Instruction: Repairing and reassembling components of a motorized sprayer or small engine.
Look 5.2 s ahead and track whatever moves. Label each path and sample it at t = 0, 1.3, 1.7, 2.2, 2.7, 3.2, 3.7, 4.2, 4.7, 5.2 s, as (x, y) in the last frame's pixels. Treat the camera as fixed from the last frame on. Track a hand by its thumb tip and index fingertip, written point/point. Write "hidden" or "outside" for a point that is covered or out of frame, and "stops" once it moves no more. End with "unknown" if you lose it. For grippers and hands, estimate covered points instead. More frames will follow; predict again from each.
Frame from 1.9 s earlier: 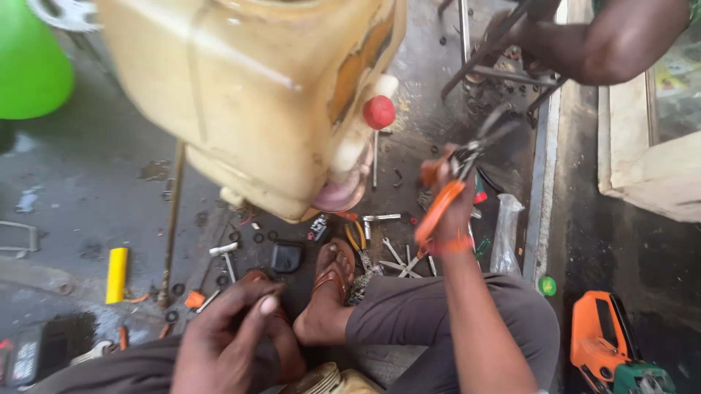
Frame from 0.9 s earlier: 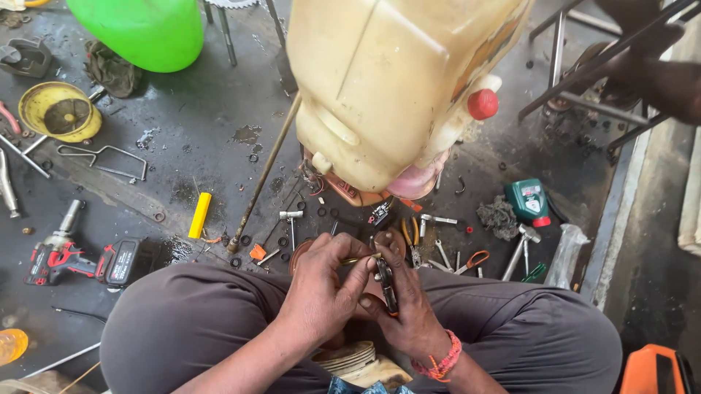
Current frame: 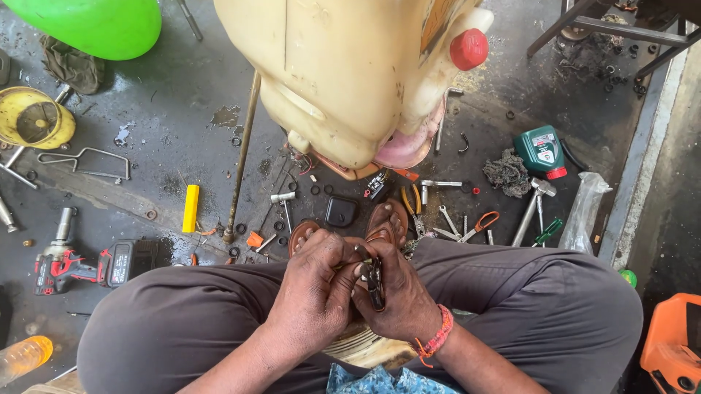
orange-handled pruning shears: (373, 279) (375, 260) (377, 264) (369, 265) (378, 252) (419, 200) (436, 204) (451, 207) stops
thin yellow-green tube: (357, 253) (359, 239) (359, 241) (349, 230) (339, 219) (186, 181) (234, 209) (275, 232) stops
left hand: (356, 267)/(352, 259) (366, 248)/(366, 238) (366, 247)/(360, 245) (369, 258)/(382, 256) (356, 240)/(362, 236) (230, 189)/(226, 181) (282, 192)/(281, 190) (342, 241)/(354, 260) (357, 224)/(352, 228) (295, 195)/(292, 204)
right hand: (357, 287)/(362, 245) (360, 268)/(376, 230) (358, 269)/(378, 236) (356, 285)/(363, 235) (364, 270)/(361, 238) (425, 217)/(440, 208) (408, 201)/(416, 184) (349, 257)/(347, 249) (459, 212)/(459, 208) (386, 284)/(386, 277)

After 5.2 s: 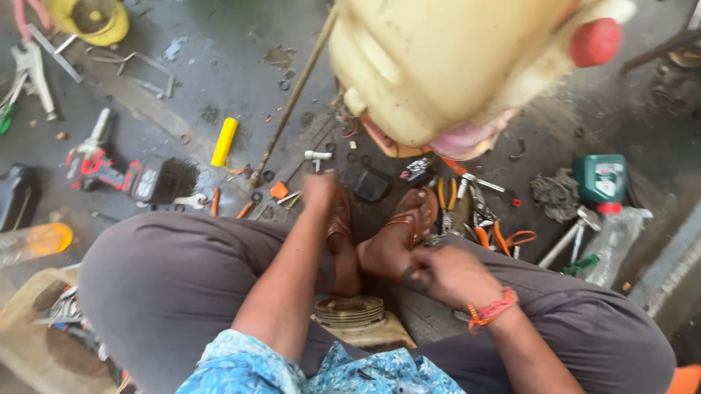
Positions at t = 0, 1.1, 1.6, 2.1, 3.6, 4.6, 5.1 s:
black throttle cable: hidden (273, 269) hidden hidden outside outside outside
left hand: (336, 169)/(330, 178) (276, 304)/(275, 301) (275, 236)/(276, 235) (280, 240)/(276, 235) outside outside outside
right hand: (413, 279)/(414, 272) (509, 265)/(509, 253) unknown

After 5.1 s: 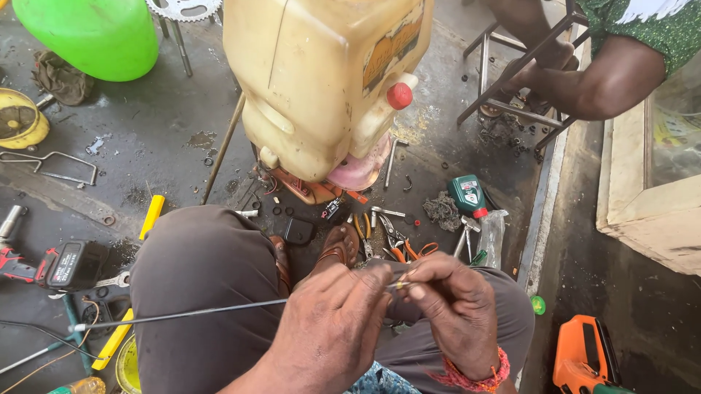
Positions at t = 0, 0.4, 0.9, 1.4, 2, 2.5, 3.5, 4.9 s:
black throttle cable: (241, 306) (247, 310) (233, 209) (181, 167) (163, 179) (225, 196) (234, 195) hidden
black throttle housing with red switch: (334, 207) (334, 207) (334, 207) (334, 207) (320, 217) (357, 203) (349, 201) (355, 203)
left hand: (378, 307)/(383, 277) (378, 296)/(373, 240) (366, 225)/(384, 194) (288, 133)/(289, 123) (277, 161)/(273, 149) (315, 190)/(318, 186) (325, 198)/(320, 191) (334, 204)/(339, 199)
right hand: (413, 289)/(414, 276) (434, 276)/(438, 269) (423, 200)/(426, 195) (328, 236)/(324, 215) (317, 231)/(310, 202) (354, 218)/(357, 186) (346, 218)/(347, 183) (356, 217)/(363, 193)

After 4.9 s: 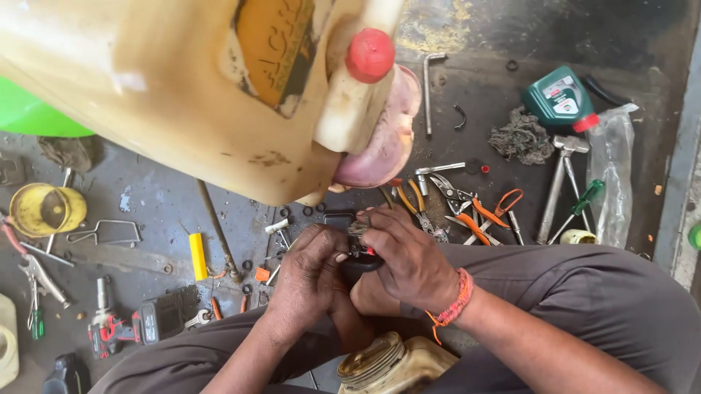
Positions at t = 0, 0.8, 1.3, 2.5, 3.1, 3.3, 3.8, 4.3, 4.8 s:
black throttle cable: hidden (250, 237) (246, 249) (291, 221) (291, 219) (287, 218) stops
black throttle housing with red switch: (364, 247) (333, 251) (300, 264) (199, 322) (195, 326) (188, 327) (162, 344) (144, 361) (161, 351)
left hand: (339, 252)/(341, 245) (346, 257)/(345, 251) (345, 258)/(344, 249) (356, 263)/(346, 234) (355, 259)/(357, 226) (355, 257)/(354, 224) (352, 255)/(347, 221) (350, 255)/(337, 230) (349, 254)/(343, 226)
right hand: (377, 252)/(367, 234) (370, 255)/(359, 237) (367, 257)/(364, 239) (356, 256)/(364, 232) (346, 256)/(357, 229) (351, 259)/(357, 229) (354, 250)/(348, 226) (355, 243)/(360, 223) (359, 243)/(359, 226)

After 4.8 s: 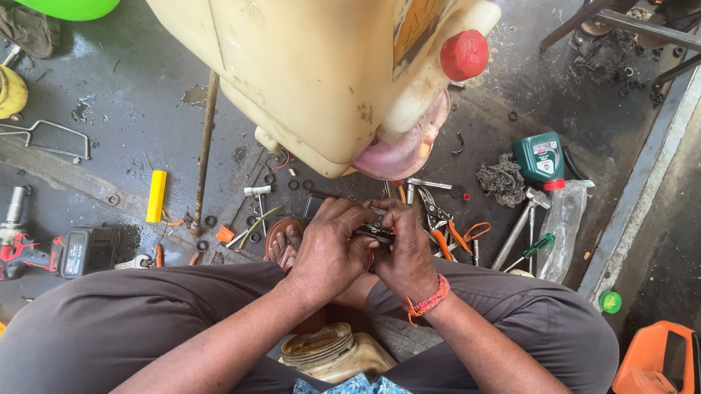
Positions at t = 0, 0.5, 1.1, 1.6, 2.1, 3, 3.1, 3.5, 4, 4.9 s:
black throttle cable: (318, 194) (314, 197) (315, 195) hidden hidden hidden (302, 203) (301, 203) hidden hidden
left hand: (368, 245)/(373, 217) (367, 241)/(373, 217) (360, 223)/(367, 216) (355, 230)/(362, 220) (351, 220)/(359, 211) (362, 235)/(371, 217) (355, 227)/(365, 219) (350, 227)/(359, 217) (352, 225)/(357, 215) (349, 220)/(347, 212)
right hand: (374, 239)/(387, 222) (373, 235)/(385, 221) (372, 235)/(375, 223) (375, 240)/(382, 221) (369, 238)/(373, 209) (375, 243)/(382, 225) (365, 242)/(378, 228) (359, 242)/(372, 223) (355, 239)/(374, 213) (368, 239)/(372, 202)

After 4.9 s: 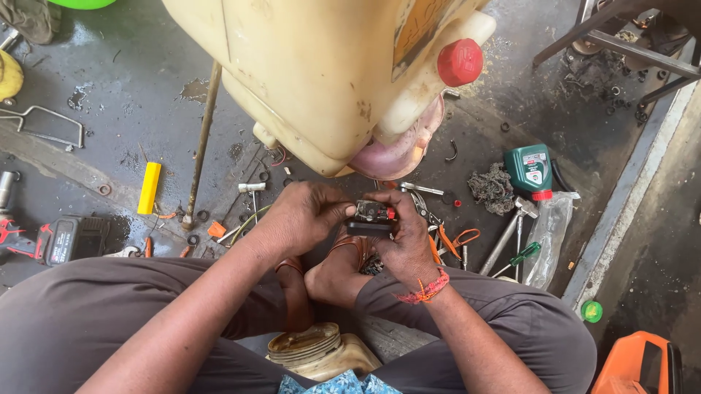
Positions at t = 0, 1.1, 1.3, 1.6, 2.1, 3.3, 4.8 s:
black throttle cable: hidden (340, 209) (344, 211) (341, 207) (324, 177) hidden hidden
black throttle housing with red switch: (372, 218) (378, 215) (380, 217) (378, 213) (355, 190) (421, 128) (445, 124)
knapsack sprayer with cream tank: (329, 74) (329, 74) (329, 74) (329, 74) (329, 74) outside outside
left hand: (351, 213)/(348, 206) (350, 222)/(353, 206) (354, 222)/(355, 209) (355, 226)/(356, 201) (326, 185)/(298, 153) outside (376, 51)/(320, 36)
right hand: (366, 234)/(373, 198) (370, 233)/(384, 199) (366, 232)/(382, 201) (364, 232)/(378, 200) (346, 203)/(360, 175) (399, 140)/(423, 119) (451, 132)/(462, 110)

